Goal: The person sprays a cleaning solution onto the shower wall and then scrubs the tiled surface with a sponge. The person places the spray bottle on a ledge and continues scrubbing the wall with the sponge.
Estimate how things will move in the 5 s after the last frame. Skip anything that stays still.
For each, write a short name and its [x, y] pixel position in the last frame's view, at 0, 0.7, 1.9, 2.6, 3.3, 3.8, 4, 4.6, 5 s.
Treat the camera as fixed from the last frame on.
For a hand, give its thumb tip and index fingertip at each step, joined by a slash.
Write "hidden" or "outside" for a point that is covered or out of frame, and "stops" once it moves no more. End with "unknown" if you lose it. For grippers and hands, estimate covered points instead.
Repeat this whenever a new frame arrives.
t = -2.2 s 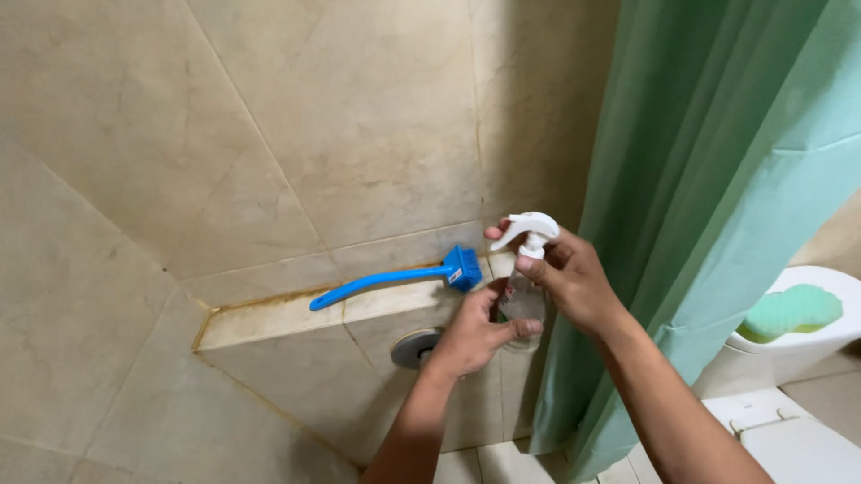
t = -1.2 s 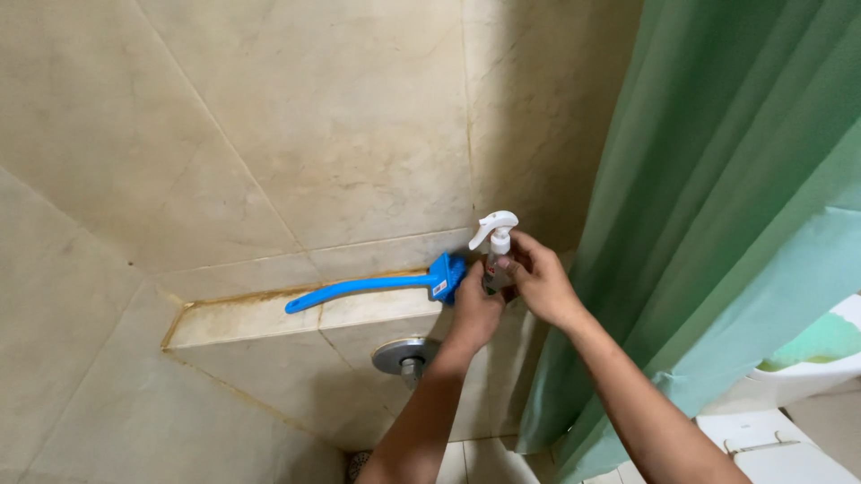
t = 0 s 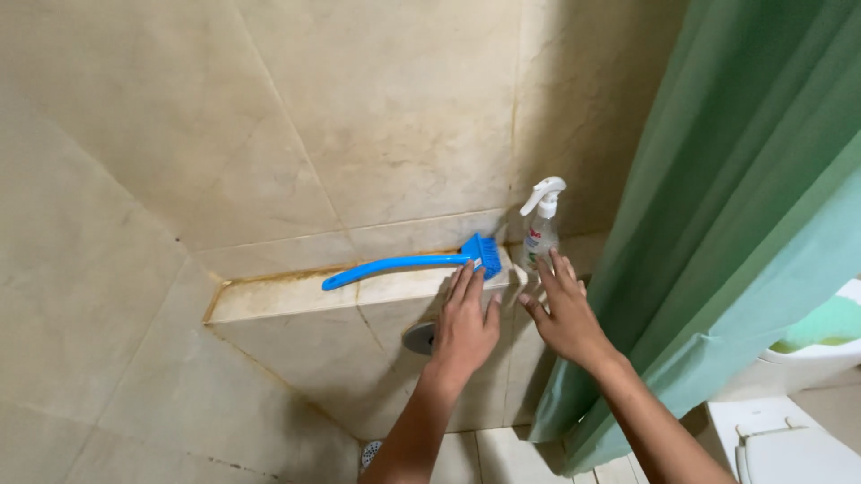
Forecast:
teal and lime-green sponge: [821, 327] [821, 327] [821, 327] [821, 327] [821, 327] [821, 327] [821, 327] [816, 304] [796, 309]
left hand: [497, 297]/[479, 266] [550, 380]/[526, 324] outside outside outside outside outside [850, 325]/[805, 292] [813, 326]/[792, 291]
right hand: [522, 298]/[539, 257] [564, 382]/[585, 337] outside outside outside outside outside [843, 328]/[838, 283] [841, 330]/[813, 289]

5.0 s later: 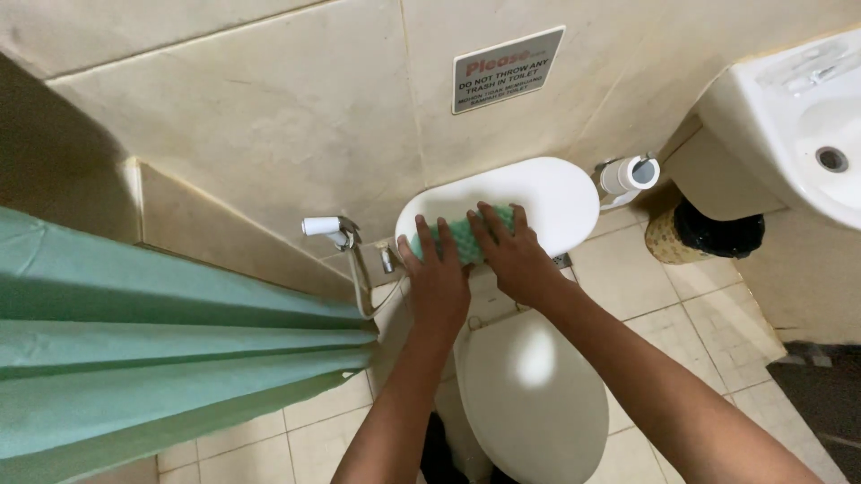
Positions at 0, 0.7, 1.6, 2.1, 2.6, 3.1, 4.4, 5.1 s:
teal and lime-green sponge: [463, 238] [459, 327] outside outside outside outside outside outside
left hand: [467, 264]/[442, 220] [462, 396]/[424, 338] outside outside outside outside unknown
right hand: [503, 262]/[473, 212] [506, 389]/[488, 299] outside outside outside outside outside outside

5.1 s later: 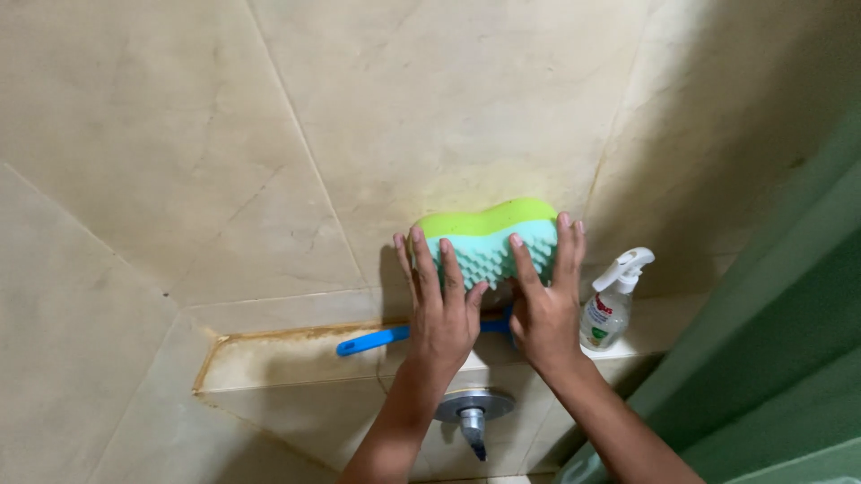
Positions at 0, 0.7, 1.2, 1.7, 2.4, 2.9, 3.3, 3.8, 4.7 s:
teal and lime-green sponge: [487, 245] [507, 188] [508, 182] [489, 241] [408, 263] [392, 249] [371, 182] [369, 193] [366, 267]
left hand: [487, 282]/[446, 240] [485, 235]/[468, 182] [500, 230]/[468, 170] [482, 279]/[457, 234] [396, 296]/[366, 254] [385, 285]/[347, 242] [364, 224]/[316, 174] [348, 233]/[328, 186] [347, 301]/[330, 259]
right hand: [521, 283]/[510, 238] [540, 223]/[546, 178] [520, 220]/[545, 165] [508, 274]/[520, 231] [428, 292]/[429, 256] [414, 272]/[415, 239] [406, 207]/[398, 166] [408, 221]/[392, 176] [389, 292]/[389, 261]

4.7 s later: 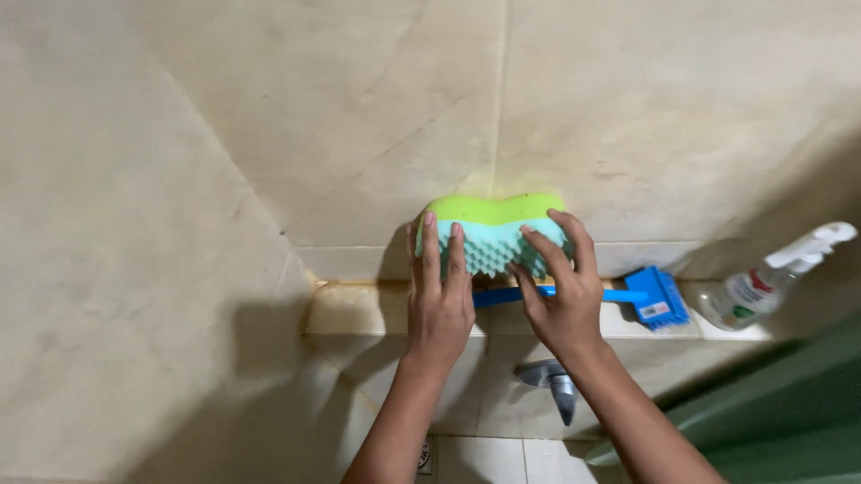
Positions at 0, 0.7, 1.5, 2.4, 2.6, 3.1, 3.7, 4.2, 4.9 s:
teal and lime-green sponge: [494, 235] [458, 219] [474, 185] [411, 230] [408, 234] [379, 185] [366, 154] [363, 224] [380, 249]
left hand: [462, 270]/[458, 223] [428, 257]/[418, 208] [437, 229]/[432, 179] [380, 267]/[363, 223] [377, 267]/[358, 226] [342, 223]/[313, 174] [323, 198]/[304, 145] [339, 262]/[318, 220] [367, 296]/[334, 252]
right hand: [514, 266]/[526, 232] [484, 248]/[494, 210] [504, 218]/[511, 177] [436, 260]/[433, 230] [432, 264]/[430, 234] [412, 214]/[405, 179] [399, 188]/[393, 147] [396, 256]/[386, 224] [446, 265]/[412, 238]

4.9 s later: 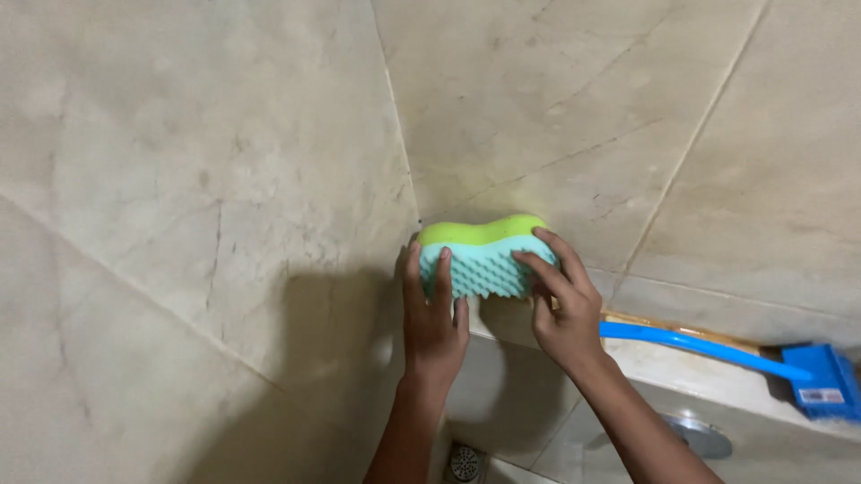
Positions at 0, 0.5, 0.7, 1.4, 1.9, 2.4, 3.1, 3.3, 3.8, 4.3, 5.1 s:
teal and lime-green sponge: [484, 257] [486, 281] [463, 313] outside outside outside outside outside outside [294, 483] [244, 424]
left hand: [460, 298]/[445, 250] [469, 332]/[454, 298] [456, 369]/[436, 345] outside outside outside outside outside outside outside outside
right hand: [544, 287]/[519, 254] [521, 305]/[510, 251] [500, 325]/[486, 279] outside outside outside [254, 440]/outside [215, 475]/outside [328, 420]/[223, 472] [368, 451]/[324, 459] [326, 361]/[277, 356]

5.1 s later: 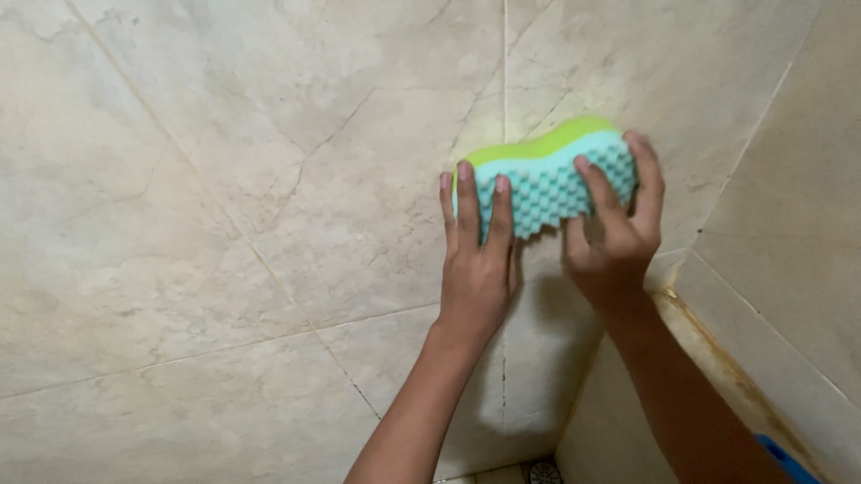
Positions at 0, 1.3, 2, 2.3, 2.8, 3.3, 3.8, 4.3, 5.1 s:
teal and lime-green sponge: [543, 180] [525, 274] [392, 300] [364, 307] [296, 267] [268, 241] [319, 286] [327, 312] [259, 249]
left hand: [505, 231]/[505, 177] [491, 319]/[497, 274] [361, 351]/[356, 305] [334, 354]/[325, 311] [268, 311]/[235, 269] [254, 294]/[188, 237] [297, 332]/[266, 292] [301, 353]/[278, 318] [221, 297]/[176, 246]
right hand: [584, 203]/[582, 162] [537, 303]/[550, 268] [408, 330]/[410, 297] [384, 333]/[381, 304] [323, 291]/[321, 260] [303, 283]/[290, 230] [361, 323]/[344, 287] [361, 345]/[352, 312] [312, 279]/[282, 238]

